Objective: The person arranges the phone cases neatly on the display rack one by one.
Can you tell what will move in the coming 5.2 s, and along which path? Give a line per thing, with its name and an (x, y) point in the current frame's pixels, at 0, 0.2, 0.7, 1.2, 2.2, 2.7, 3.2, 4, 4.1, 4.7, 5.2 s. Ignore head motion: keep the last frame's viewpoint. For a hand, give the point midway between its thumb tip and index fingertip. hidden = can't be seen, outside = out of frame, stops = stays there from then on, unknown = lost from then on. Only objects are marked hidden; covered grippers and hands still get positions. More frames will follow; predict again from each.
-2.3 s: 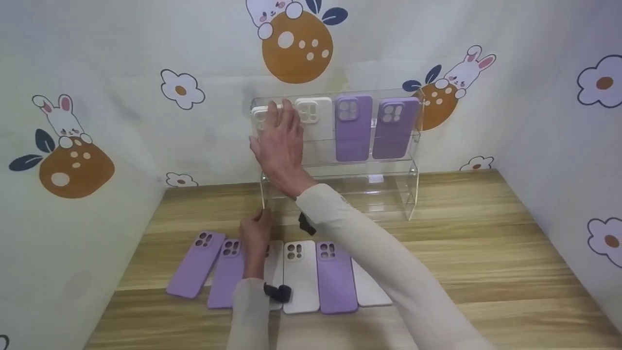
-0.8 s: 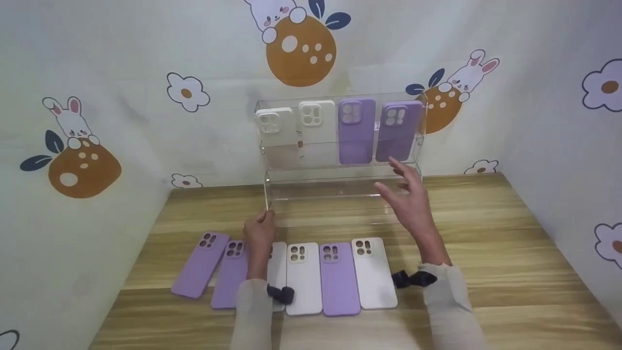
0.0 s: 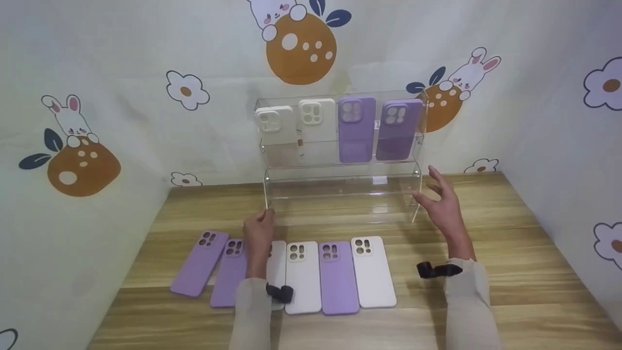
purple phone case: (199, 263) (199, 263) (199, 263) (199, 263) (201, 264) (202, 263) (201, 252) (228, 204) (231, 197) (273, 160) (293, 144)
left hand: (270, 215) (270, 214) (267, 211) (237, 214) (212, 246) (212, 245) (206, 230) (227, 182) (230, 176) (268, 142) (286, 126)
right hand: (418, 182) (415, 188) (411, 194) stops

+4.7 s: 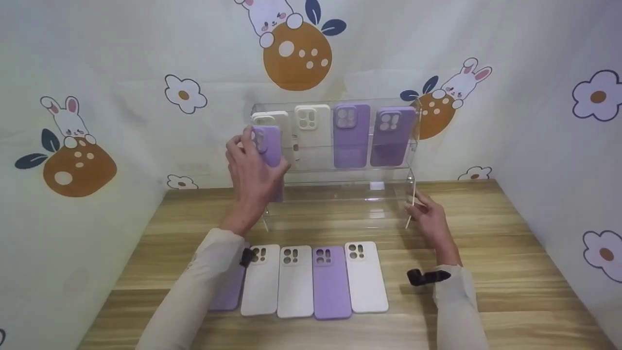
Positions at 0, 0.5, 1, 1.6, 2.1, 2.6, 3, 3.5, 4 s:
purple phone case: (267, 163) (287, 148) (290, 149) (291, 153) (295, 163) (297, 173) stops
left hand: (263, 146) (282, 130) (285, 133) (286, 139) (292, 150) (300, 160) (299, 161) (299, 162) (281, 175)

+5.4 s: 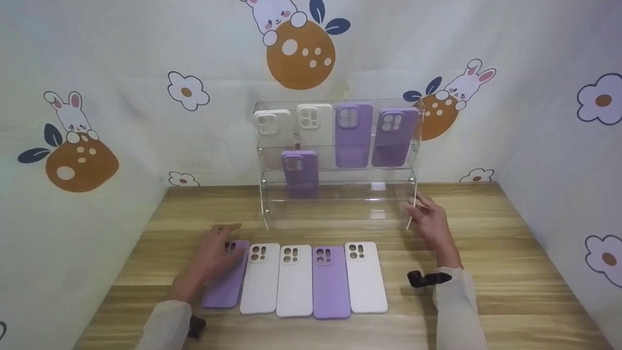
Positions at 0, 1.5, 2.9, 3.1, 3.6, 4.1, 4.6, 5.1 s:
purple phone case: (226, 275) (225, 266) (302, 206) (315, 198) (334, 176) (337, 152) (334, 149) (334, 158)
left hand: (237, 238) (234, 243) (306, 186) (320, 178) (343, 160) (346, 133) (343, 131) (341, 139)

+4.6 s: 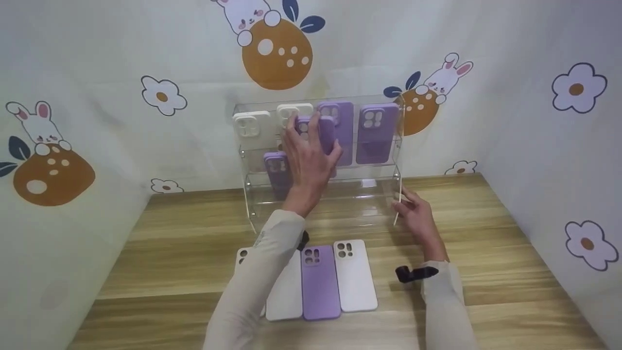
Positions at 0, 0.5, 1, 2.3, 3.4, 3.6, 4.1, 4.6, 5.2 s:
purple phone case: (316, 149) (318, 158) (321, 166) (315, 172) stops
white phone case: (244, 258) (244, 258) (244, 258) (244, 258) (244, 258) (244, 258) (239, 286) (240, 284) (252, 263)
left hand: (325, 130) (324, 139) (325, 150) (261, 202) (260, 260) (260, 259) (257, 261) (256, 261) (270, 238)

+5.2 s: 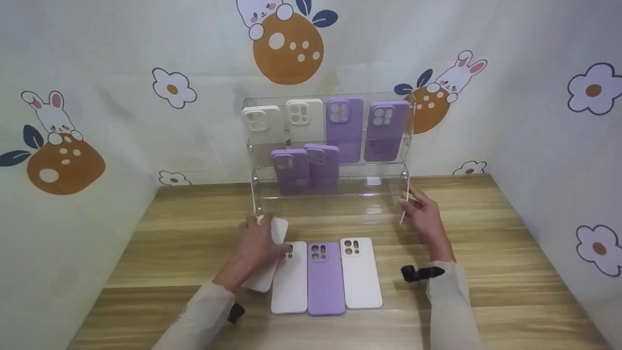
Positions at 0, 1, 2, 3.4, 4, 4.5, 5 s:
white phone case: (265, 255) (344, 193) (364, 140) (362, 161) (357, 164) stops
left hand: (276, 233) (352, 183) (369, 121) (366, 128) (347, 165) (325, 200) (306, 227)

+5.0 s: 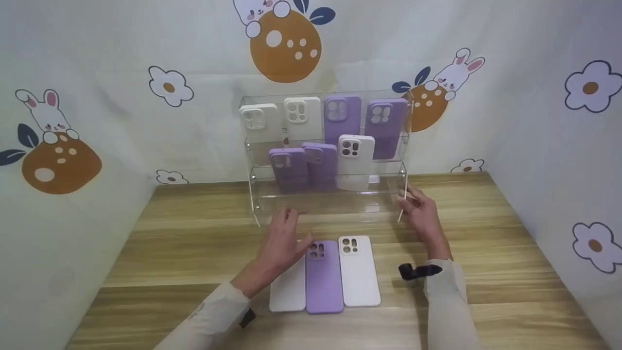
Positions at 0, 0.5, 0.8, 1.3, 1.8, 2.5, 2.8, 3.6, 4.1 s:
white phone case: (288, 277) (288, 277) (288, 277) (289, 279) (283, 280) (286, 262) (285, 245) (283, 200) (283, 191)
left hand: (304, 225) (296, 245) (296, 251) (295, 253) (293, 258) (293, 236) (287, 221) (286, 175) (286, 170)

